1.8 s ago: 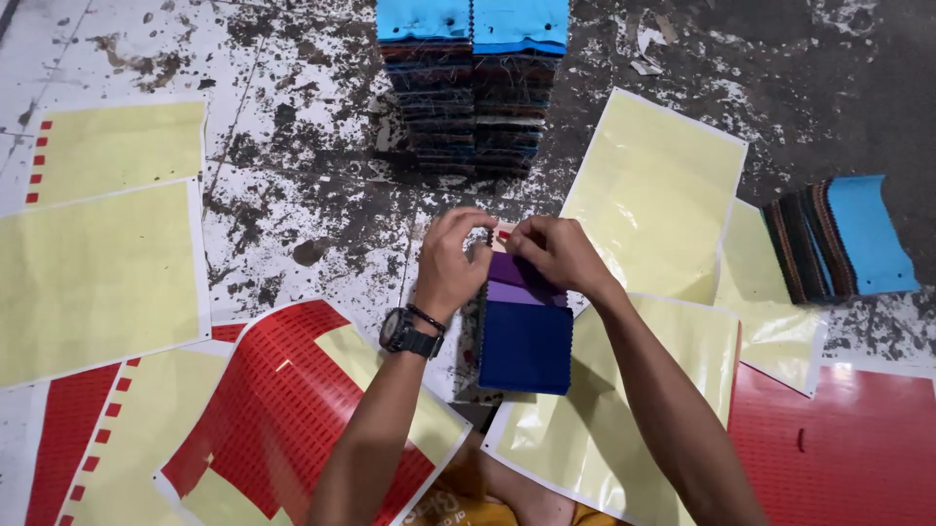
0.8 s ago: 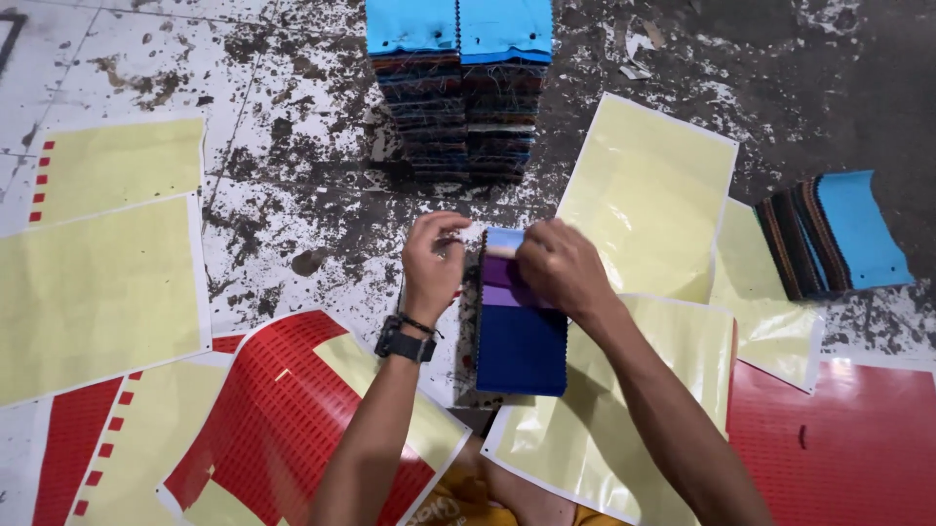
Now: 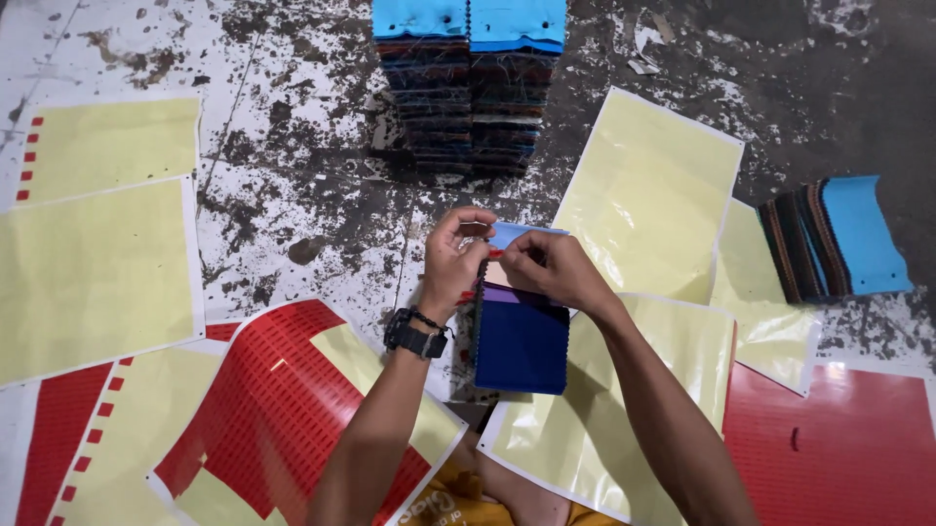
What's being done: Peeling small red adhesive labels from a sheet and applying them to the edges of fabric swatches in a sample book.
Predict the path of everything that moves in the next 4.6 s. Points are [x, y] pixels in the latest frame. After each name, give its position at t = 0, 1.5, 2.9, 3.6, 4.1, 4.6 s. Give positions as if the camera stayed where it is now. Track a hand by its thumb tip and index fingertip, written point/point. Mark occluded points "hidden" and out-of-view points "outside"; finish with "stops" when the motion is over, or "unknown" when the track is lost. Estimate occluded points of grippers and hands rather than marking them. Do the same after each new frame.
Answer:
small red label: hidden hidden hidden hidden [464, 276] [497, 269]
left hand: [486, 246]/[492, 220] [456, 238]/[473, 220] [460, 230]/[475, 223] [476, 234]/[496, 236] [462, 237]/[479, 220] [503, 208]/[521, 204]
right hand: [508, 260]/[507, 257] [522, 244]/[529, 254] [511, 240]/[509, 241] [520, 243]/[513, 223] [519, 269]/[526, 257] [506, 272]/[501, 266]

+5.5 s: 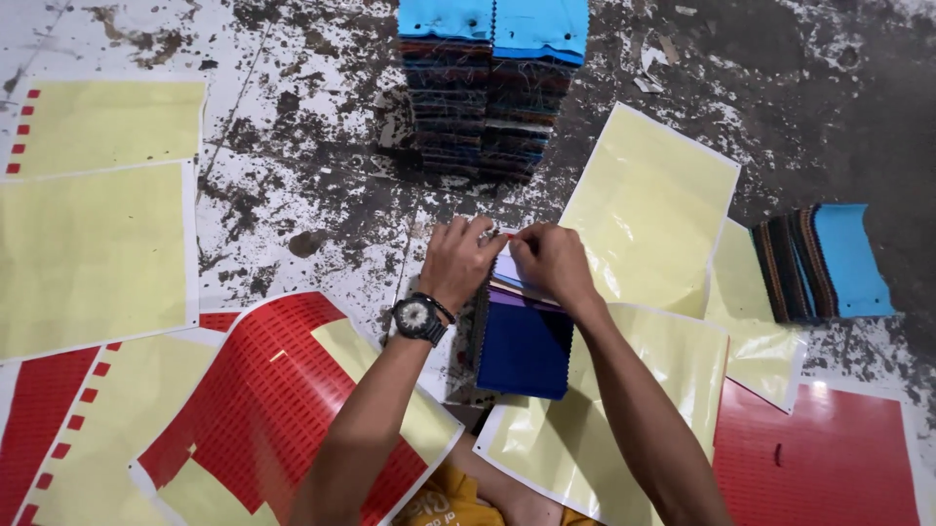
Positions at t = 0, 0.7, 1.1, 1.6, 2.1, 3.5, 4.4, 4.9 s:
multicolored fabric swatch book: [524, 311] [527, 312] [533, 313] [533, 313] [526, 313] [527, 312] [522, 312] [490, 305]
yellow backing sheet with a band of red labels: [608, 412] [608, 412] [608, 412] [608, 412] [608, 412] [608, 412] [608, 412] [638, 426]
small red label: hidden hidden [494, 281] [518, 245] hidden hidden hidden hidden
left hand: [485, 233]/[502, 239] [462, 234]/[481, 228] [510, 214]/[532, 207] [483, 223]/[484, 202] [509, 245]/[500, 221] [506, 237]/[520, 235] [516, 244]/[524, 249] [654, 380]/[679, 370]
right hand: [512, 248]/[512, 244] [537, 241]/[538, 246] [510, 286]/[504, 274] [528, 254]/[524, 250] [515, 248]/[518, 244] [534, 271]/[529, 239] [511, 408]/[513, 370] [747, 450]/[758, 429]

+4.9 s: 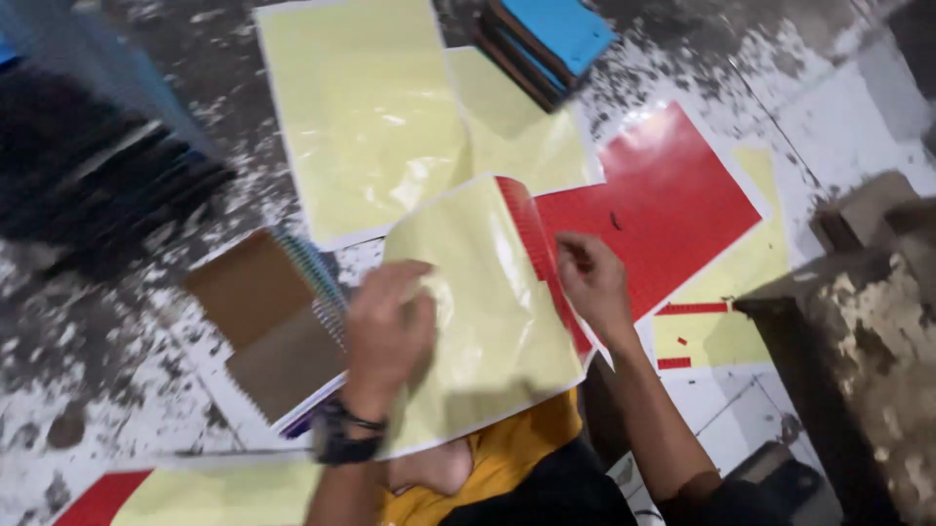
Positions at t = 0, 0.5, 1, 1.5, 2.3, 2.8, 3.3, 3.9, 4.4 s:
small red label: hidden hidden hidden [540, 282] [516, 253] [502, 254] [504, 234] [487, 223] [474, 233]
small red label: hidden hidden hidden hidden [525, 279] [515, 271] [513, 243] [495, 240] [480, 238]
small red label: hidden hidden hidden hidden hidden hidden hidden [510, 244] [496, 259]
left hand: [422, 294]/[431, 270] [530, 301]/[523, 267] [519, 303]/[518, 284] [534, 288]/[533, 285] [535, 283]/[513, 258] [518, 279]/[497, 257] [531, 272]/[500, 241] [535, 270]/[486, 231] [515, 274]/[478, 241]
right hand: [563, 259]/[559, 236] [532, 289]/[541, 276] [525, 291]/[539, 281] [560, 280]/[540, 283] [526, 295]/[531, 284] [522, 275]/[535, 269] [528, 287]/[535, 263] [519, 279]/[520, 267] [516, 268]/[530, 258]

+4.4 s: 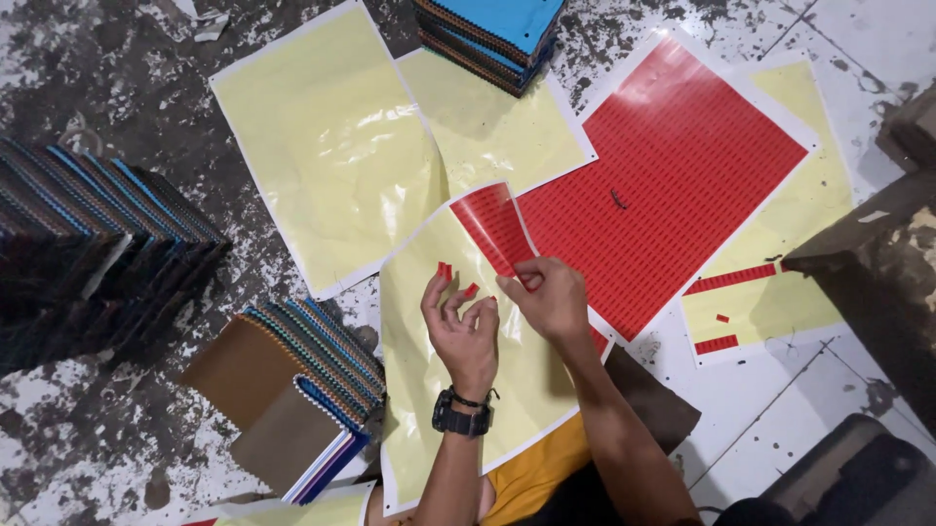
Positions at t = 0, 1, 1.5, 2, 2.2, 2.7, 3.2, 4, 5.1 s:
multicolored fabric swatch book: [287, 397] [287, 397] [287, 397] [287, 397] [287, 397] [287, 397] [287, 397] [287, 397] [306, 381]
small red label: [442, 269] [424, 274] [417, 274] [421, 276] [422, 278] [433, 282] [385, 296] hidden hidden
small red label: [449, 273] [431, 270] [429, 271] [430, 272] [431, 274] [417, 282] [401, 291] [283, 485] [202, 364]
small red label: [471, 291] [465, 290] [464, 286] [467, 290] [468, 293] [473, 298] [434, 291] hidden hidden
small red label: [491, 301] [485, 302] [486, 299] [487, 302] [487, 304] [491, 310] [460, 305] [214, 480] hidden
small red label: hidden [469, 359] [466, 353] [470, 355] [471, 356] [482, 357] [438, 360] hidden hidden
small red label: hidden hidden hidden [478, 369] [480, 369] [488, 367] [449, 370] hidden hidden
left hand: [494, 302]/[448, 276] [425, 310]/[426, 279] [418, 311]/[422, 281] [422, 312]/[426, 280] [425, 313]/[428, 282] [435, 313]/[435, 283] [382, 320]/[398, 292] outside/[275, 486] [205, 397]/[198, 377]
right hand: [503, 288]/[517, 272] [504, 276]/[512, 269] [480, 371]/[487, 361] [496, 275]/[510, 258] [494, 273]/[507, 264] [498, 274]/[514, 260] [453, 381]/[468, 369] [296, 475]/[290, 477] [223, 358]/[224, 352]

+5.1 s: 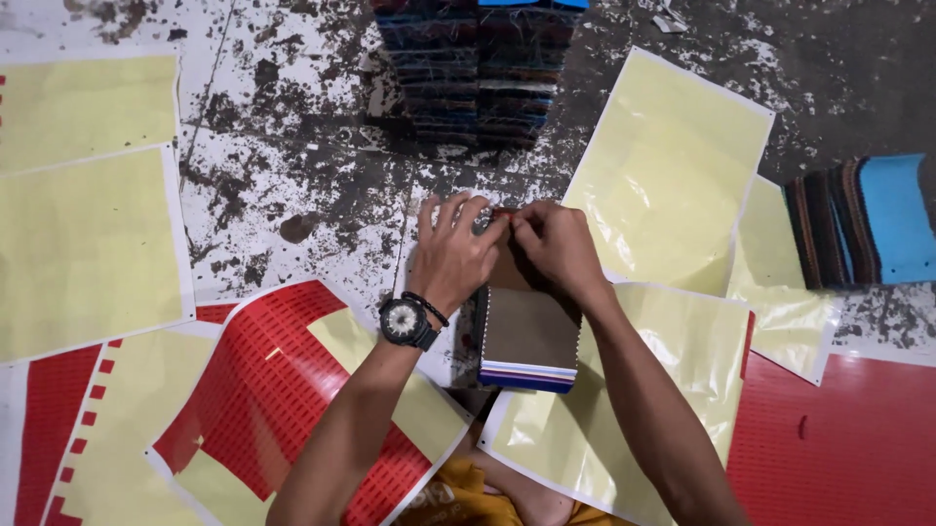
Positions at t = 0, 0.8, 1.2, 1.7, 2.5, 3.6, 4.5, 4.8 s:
small red label: hidden hidden hidden hidden [484, 211] [510, 217] hidden hidden
left hand: [489, 236]/[504, 220] [474, 226]/[487, 193] [484, 239]/[499, 199] [474, 231]/[494, 219] [457, 223]/[472, 193] [480, 227]/[500, 222] [479, 232]/[488, 198] [497, 236]/[511, 207]
right hand: [515, 224]/[513, 219] [520, 231]/[535, 241] [515, 233]/[514, 224] [515, 228]/[515, 226] [533, 257]/[538, 256] [515, 230]/[517, 222] [527, 248]/[526, 236] [522, 245]/[520, 239]

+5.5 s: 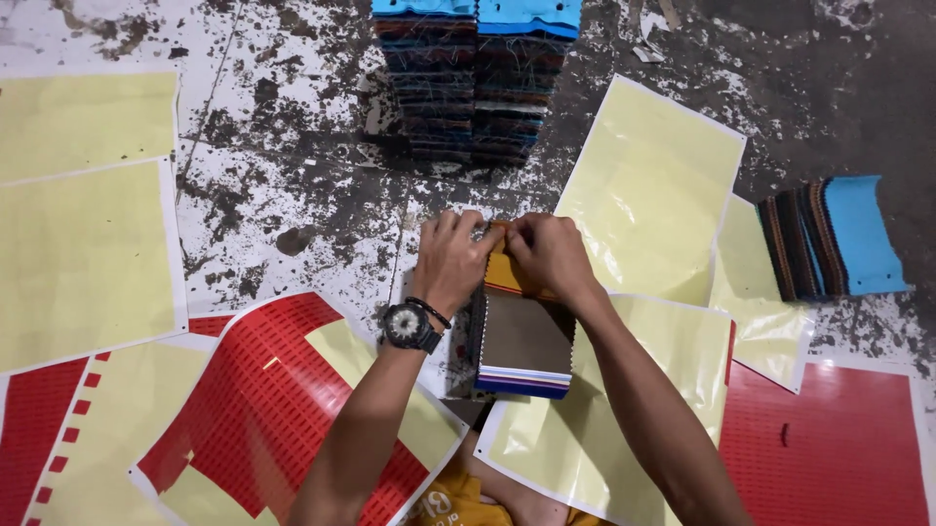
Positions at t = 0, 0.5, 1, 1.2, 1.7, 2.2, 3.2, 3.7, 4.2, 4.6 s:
small red label: hidden hidden [479, 274] [493, 271] [506, 237] [502, 226] hidden hidden hidden hidden
small red label: hidden hidden [471, 288] [484, 284] hidden hidden [492, 280] [505, 235] [502, 227] hidden
left hand: [483, 236]/[499, 234] [462, 238]/[490, 220] [491, 223]/[503, 199] [503, 215]/[518, 196] [463, 219]/[473, 207] [476, 231]/[496, 234] [501, 205]/[520, 195] [462, 223]/[477, 219] [477, 233]/[503, 235] [465, 241]/[488, 231]
right hand: [507, 240]/[507, 237] [517, 238]/[522, 233] [512, 266]/[508, 253] [503, 281]/[496, 274] [516, 244]/[515, 242] [505, 240]/[507, 237] [505, 287]/[499, 278] [516, 242]/[513, 238] [512, 239]/[511, 235] [528, 240]/[529, 231]

